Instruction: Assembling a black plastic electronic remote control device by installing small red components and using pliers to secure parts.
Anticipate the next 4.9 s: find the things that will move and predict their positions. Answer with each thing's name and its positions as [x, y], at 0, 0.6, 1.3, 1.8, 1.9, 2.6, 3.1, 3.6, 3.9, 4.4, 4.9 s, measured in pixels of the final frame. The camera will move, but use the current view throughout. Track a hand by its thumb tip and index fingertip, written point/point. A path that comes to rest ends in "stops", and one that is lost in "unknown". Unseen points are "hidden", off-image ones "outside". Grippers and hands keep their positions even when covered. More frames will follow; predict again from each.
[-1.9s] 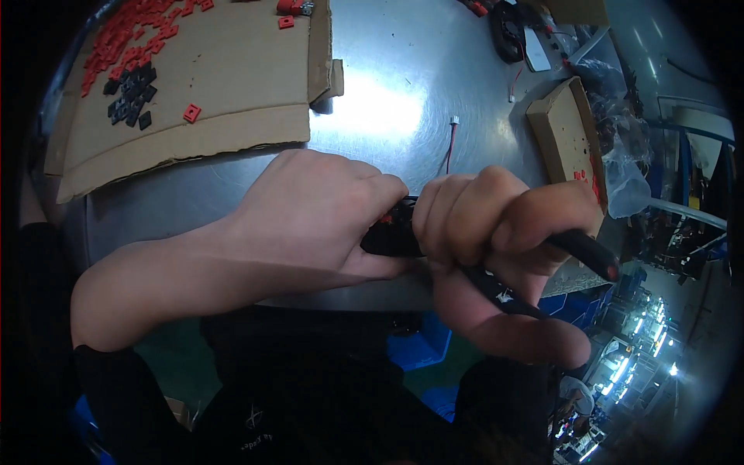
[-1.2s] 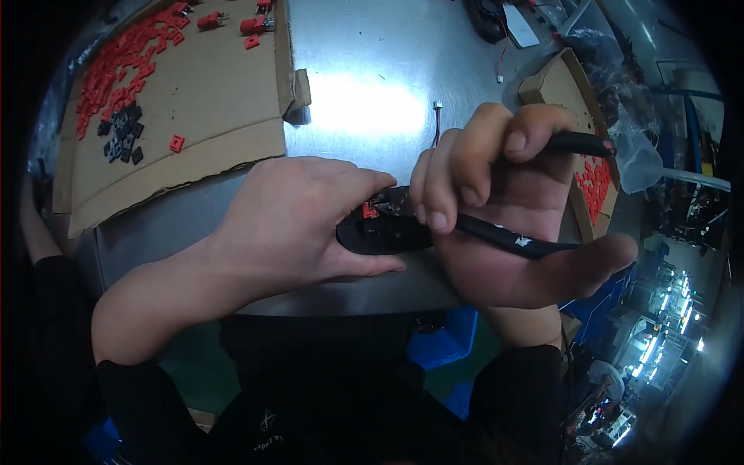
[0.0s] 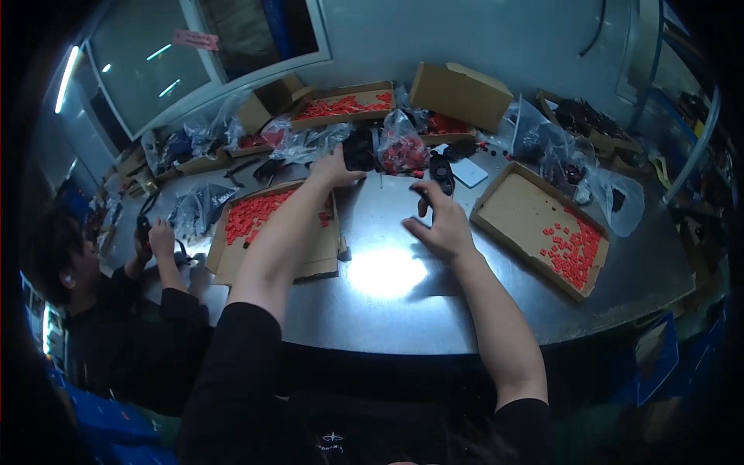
black plastic device housing with wire: hidden [292, 185] [320, 276] [365, 233] [346, 232] [359, 243] [361, 244] [385, 253] [391, 298] [394, 303] [408, 294]
black-handled cutting pliers: [423, 202] [431, 232] stops
red plug component: hidden hidden hidden [391, 236] [386, 240] [363, 268] [359, 263] [370, 277] [376, 285] [386, 298] hidden
left hand: [362, 173]/[340, 152] [262, 194]/[278, 193] [301, 294]/[297, 272] [356, 249]/[361, 227] [331, 230]/[365, 238] [338, 238]/[376, 256] [344, 247]/[368, 254] [379, 273]/[374, 257] [390, 315]/[383, 284] [394, 317]/[381, 282] [405, 310]/[400, 275]
right hand: [401, 223]/[418, 186] [369, 235]/[366, 219] [353, 263]/[352, 254] [384, 243]/[390, 232] [380, 249]/[387, 236] [363, 275]/[366, 261] [362, 274]/[362, 260] [403, 249]/[409, 232] [398, 274]/[397, 260] [399, 290]/[416, 294] [378, 255]/[383, 250]

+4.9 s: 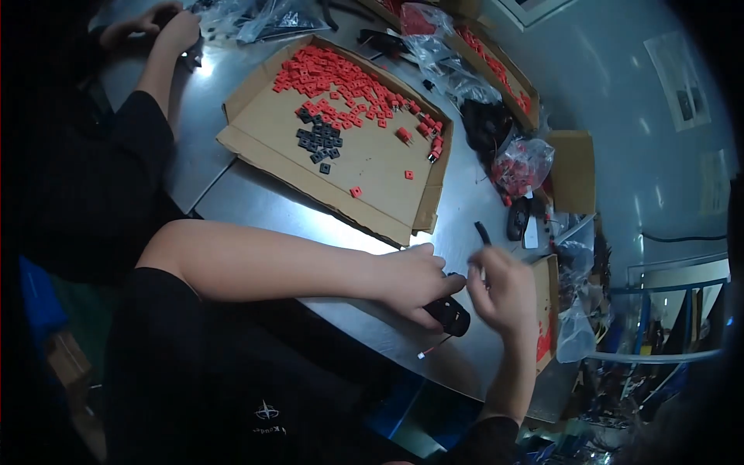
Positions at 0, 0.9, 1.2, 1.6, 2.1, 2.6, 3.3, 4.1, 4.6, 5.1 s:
black plastic device housing with wire: [445, 312] [446, 316] [439, 317] [459, 327] [459, 323] [458, 319] [447, 315] stops
small red square cap: hidden hidden [439, 304] hidden hidden hidden [454, 300] [451, 305] [454, 306] hidden
left hand: [434, 326]/[446, 284] [433, 333]/[437, 289] [429, 332]/[434, 289] [440, 339]/[462, 299] [432, 313]/[452, 276] [443, 332]/[455, 295] [435, 331]/[442, 295] [431, 327]/[447, 294] stops
right hand: [464, 271]/[469, 267] [474, 305]/[477, 298] [445, 317]/[450, 306] [455, 318]/[461, 308] unknown

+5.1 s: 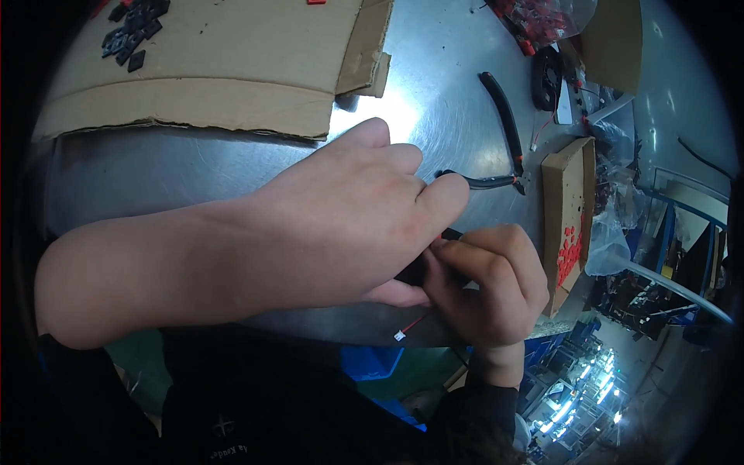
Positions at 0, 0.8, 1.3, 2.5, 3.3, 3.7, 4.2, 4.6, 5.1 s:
black plastic device housing with wire: [422, 264] [422, 268] hidden [426, 256] [433, 250] [433, 241] [411, 241] [430, 248] [442, 246]
black-handled cutting pliers: [501, 156] [501, 156] [501, 156] [501, 156] [492, 148] [634, 270] [558, 269] [573, 289] [558, 290]
small red square cap: hidden hidden [428, 239] hidden [412, 225] [412, 216] [414, 220] [416, 224] [424, 223]
right hand: [432, 250]/[446, 242] [429, 259]/[435, 241] [425, 254]/[441, 235] [429, 260]/[438, 246] [461, 166]/[517, 99] [690, 349]/[702, 255] [659, 357]/[555, 261] [653, 379]/[578, 285] [597, 457]/[671, 243]

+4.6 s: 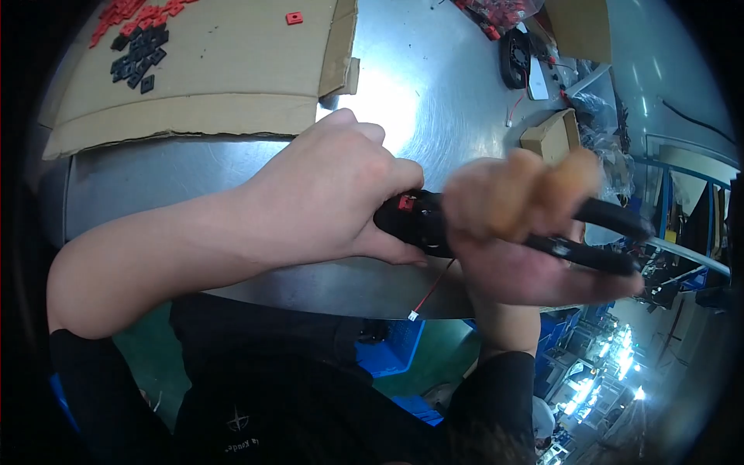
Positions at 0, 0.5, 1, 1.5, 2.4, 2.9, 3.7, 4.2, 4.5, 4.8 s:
black plastic device housing with wire: [421, 222] [432, 219] [433, 220] [429, 222] [423, 238] [443, 207] [445, 211] [441, 194] [425, 209] [422, 215]
black-handled cutting pliers: [546, 232] [519, 230] [497, 219] [517, 235] [535, 208] [510, 228] [481, 265] [469, 248] [445, 232] [456, 235]
small red square cap: [406, 202] [413, 201] [423, 206] [418, 211] [409, 222] [417, 184] [430, 179] [427, 166] [409, 187] [408, 193]
left hand: [407, 252]/[384, 197] [411, 252]/[390, 196] [410, 250]/[396, 199] [406, 247]/[398, 200] [399, 265]/[397, 214] [426, 258]/[412, 178] [403, 195]/[404, 177] [391, 181]/[428, 143] [392, 232]/[435, 162] [389, 240]/[413, 175]
right hand: [648, 313]/[547, 225] [604, 400]/[615, 163] [606, 369]/[560, 159] [642, 310]/[542, 206] [631, 241]/[550, 240] [436, 283]/[488, 181] [425, 264]/[480, 175] [429, 236]/[474, 166] [414, 242]/[442, 176] [414, 253]/[439, 183]

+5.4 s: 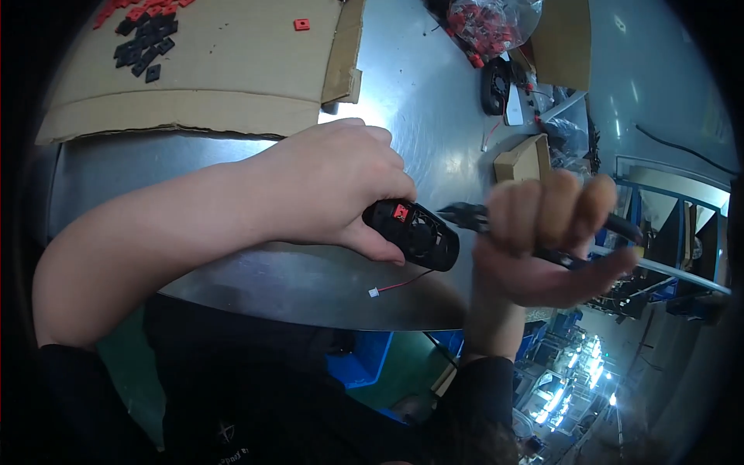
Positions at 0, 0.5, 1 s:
black-handled cutting pliers: [531, 232] [501, 231] [501, 234]
right hand: [638, 262]/[580, 235] [600, 270]/[522, 226] [596, 287]/[533, 241]

